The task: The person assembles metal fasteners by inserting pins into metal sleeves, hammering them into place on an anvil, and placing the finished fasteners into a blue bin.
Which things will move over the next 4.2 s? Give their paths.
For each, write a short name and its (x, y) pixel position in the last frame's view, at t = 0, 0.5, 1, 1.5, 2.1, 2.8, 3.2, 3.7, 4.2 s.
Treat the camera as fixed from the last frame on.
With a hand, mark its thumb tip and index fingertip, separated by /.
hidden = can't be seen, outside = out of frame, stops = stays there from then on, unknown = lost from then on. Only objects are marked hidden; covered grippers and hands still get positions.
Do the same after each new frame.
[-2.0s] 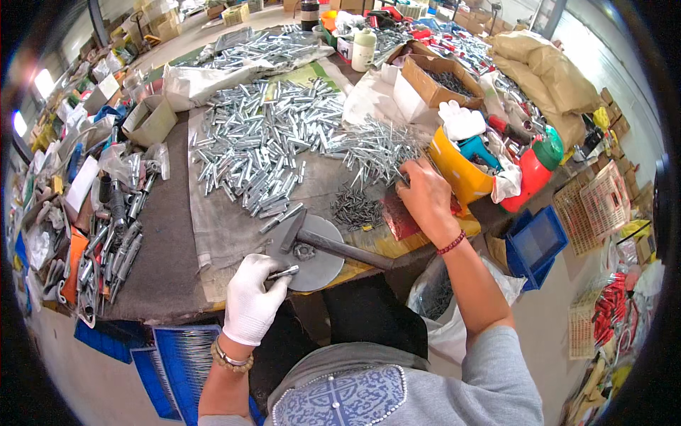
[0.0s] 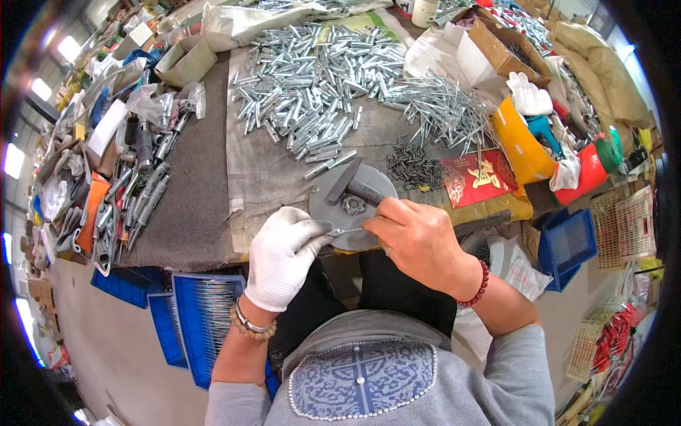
right hand: (381, 235)/(379, 232) (374, 246)/(366, 237) (441, 197)/(429, 186) (457, 193)/(438, 178) (448, 197)/(438, 186) (360, 230)/(328, 194) (342, 235)/(311, 207) (340, 240)/(319, 213) (342, 231)/(317, 206)

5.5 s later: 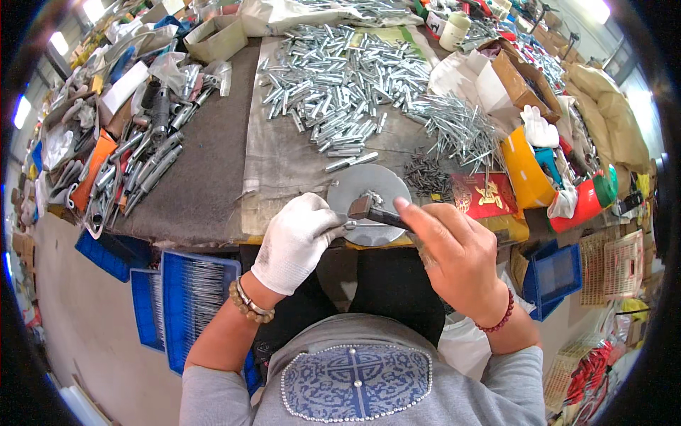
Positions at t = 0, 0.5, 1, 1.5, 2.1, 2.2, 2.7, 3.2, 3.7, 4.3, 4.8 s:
hammer with dark handle: (389, 218) (382, 220) (390, 193) (393, 193) (393, 193) (393, 193) (393, 193) (386, 189) (376, 224) (377, 222) (379, 196)
left hand: (336, 232)/(334, 224) (337, 233)/(338, 223) (338, 235)/(350, 216) (335, 235)/(346, 215) (333, 231)/(344, 214) (334, 231)/(343, 212) (334, 231)/(337, 219) (336, 231)/(333, 223) stops
right hand: (420, 241)/(399, 211) (416, 245)/(389, 214) (419, 213)/(395, 185) (403, 225)/(399, 218) (398, 227)/(394, 220) (401, 224)/(392, 215) (398, 225)/(390, 217) (409, 202)/(398, 182) (406, 246)/(382, 222) (413, 248)/(382, 219) (408, 217)/(390, 192)

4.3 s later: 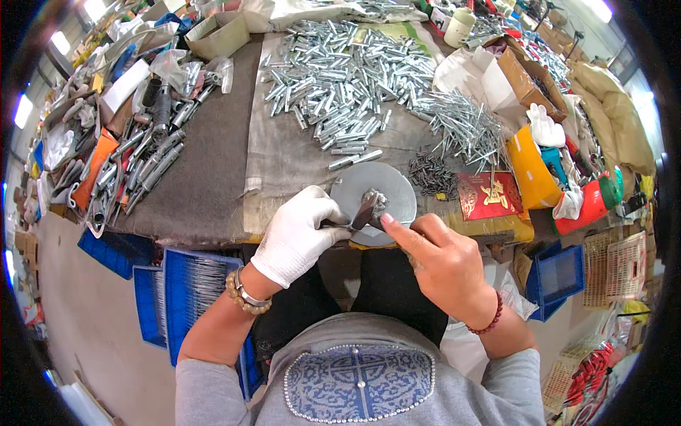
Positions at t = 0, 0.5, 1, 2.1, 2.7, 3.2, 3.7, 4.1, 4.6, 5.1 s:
hammer with dark handle: (381, 222) (383, 195) (395, 195) stops
silver metal sleeve: (344, 226) (348, 226) (352, 227) (209, 290) hidden hidden hidden hidden hidden hidden
long thin metal pin: hidden (383, 227) (371, 254) (233, 300) hidden hidden hidden hidden hidden hidden
silver metal sleeve: (343, 162) (343, 162) (343, 162) (343, 162) hidden hidden (320, 151) (343, 218) (348, 221) (347, 222)
left hand: (344, 238)/(337, 224) (346, 237)/(339, 225) (335, 240)/(332, 218) (214, 292)/(206, 290) (184, 288)/(178, 291) (322, 175)/(322, 156) (312, 164)/(305, 132) (338, 226)/(333, 207) (341, 230)/(340, 219) (338, 230)/(337, 221)
right hand: (417, 248)/(385, 219) (412, 216)/(394, 191) (375, 276)/(376, 262) (380, 227)/(399, 188) (369, 243)/(386, 200) (361, 247)/(363, 208) (485, 171)/(483, 162) (481, 169)/(477, 157) (401, 236)/(396, 229) (394, 239)/(395, 237)

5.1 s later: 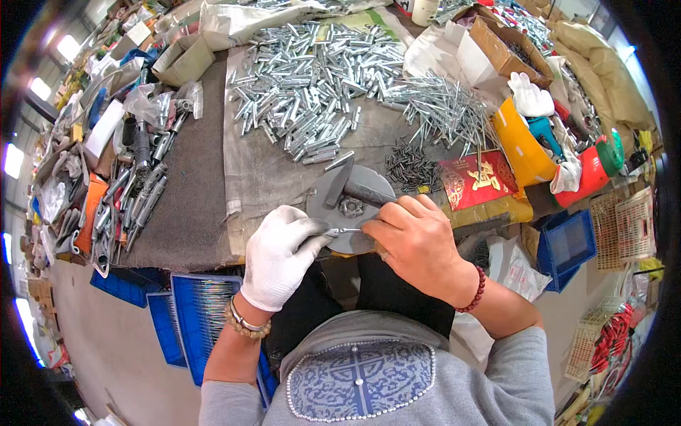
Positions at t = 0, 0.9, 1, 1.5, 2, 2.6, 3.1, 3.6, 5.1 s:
hammer with dark handle: (369, 195) (369, 195) (369, 195) (369, 195) (369, 195) (369, 195) (369, 195) (377, 209) (367, 187)
long thin metal pin: (352, 230) (357, 231) (358, 231) (362, 230) hidden hidden (351, 229) (366, 227) (352, 220)
right hand: (380, 241)/(380, 239) (426, 210)/(422, 198) (447, 204)/(444, 190) (441, 192)/(430, 185) (346, 234)/(314, 199) (332, 241)/(311, 219) (352, 234)/(322, 202) (408, 232)/(387, 198) (386, 220)/(379, 213)

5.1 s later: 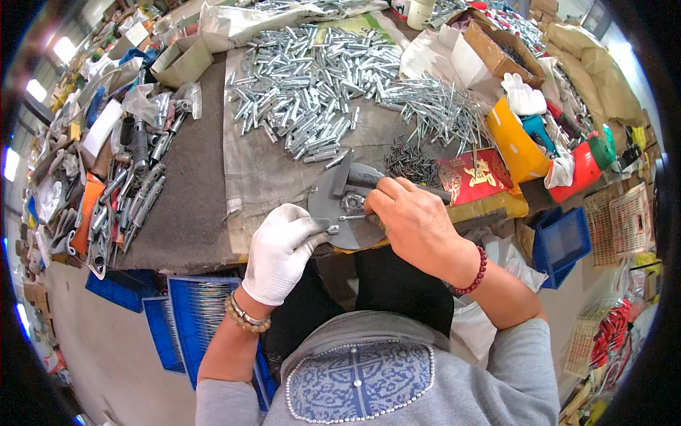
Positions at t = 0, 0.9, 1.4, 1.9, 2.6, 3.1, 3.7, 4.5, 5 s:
hammer with dark handle: (375, 182) (375, 182) (375, 197) (369, 212) (363, 214) (374, 190) stops
silver metal sleeve: (328, 229) (326, 230) (330, 230) (331, 228) (327, 229) (329, 231) (336, 237) (223, 313) hidden
long thin metal pin: (352, 217) (362, 226) (366, 225) (365, 225) (359, 229) (358, 228) (354, 269) (250, 323) hidden
left hand: (322, 238)/(324, 225) (322, 237)/(324, 226) (325, 237)/(323, 227) (324, 238)/(322, 226) (324, 237)/(322, 227) (324, 236)/(323, 225) (329, 257)/(307, 224) (228, 315)/(218, 314) (212, 313)/(202, 319)
right hand: (386, 217)/(379, 210) (386, 208)/(381, 200) (403, 221)/(386, 183) (411, 238)/(376, 209) (399, 239)/(365, 209) (391, 229)/(379, 213) (365, 295)/(360, 279) (389, 211)/(383, 196) (392, 213)/(381, 197)

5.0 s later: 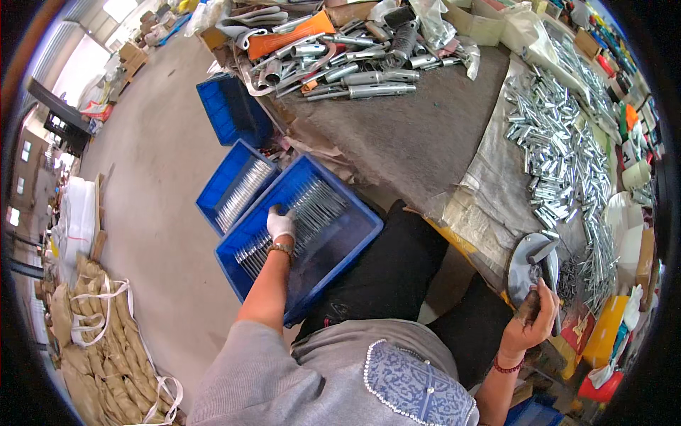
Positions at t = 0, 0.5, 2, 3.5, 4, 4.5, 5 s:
silver metal sleeve: (550, 234) (550, 234) (513, 214) (510, 271) stops
left hand: (295, 209)/(280, 204) (374, 131)/(374, 129) (496, 205)/(502, 196) (501, 270)/(506, 261) (497, 273)/(507, 265) stops
right hand: (532, 297)/(541, 281) (507, 295)/(524, 275) (579, 309)/(584, 312) (519, 306)/(524, 305) (516, 304)/(519, 299) (556, 273)/(555, 271) (555, 291)/(561, 276)

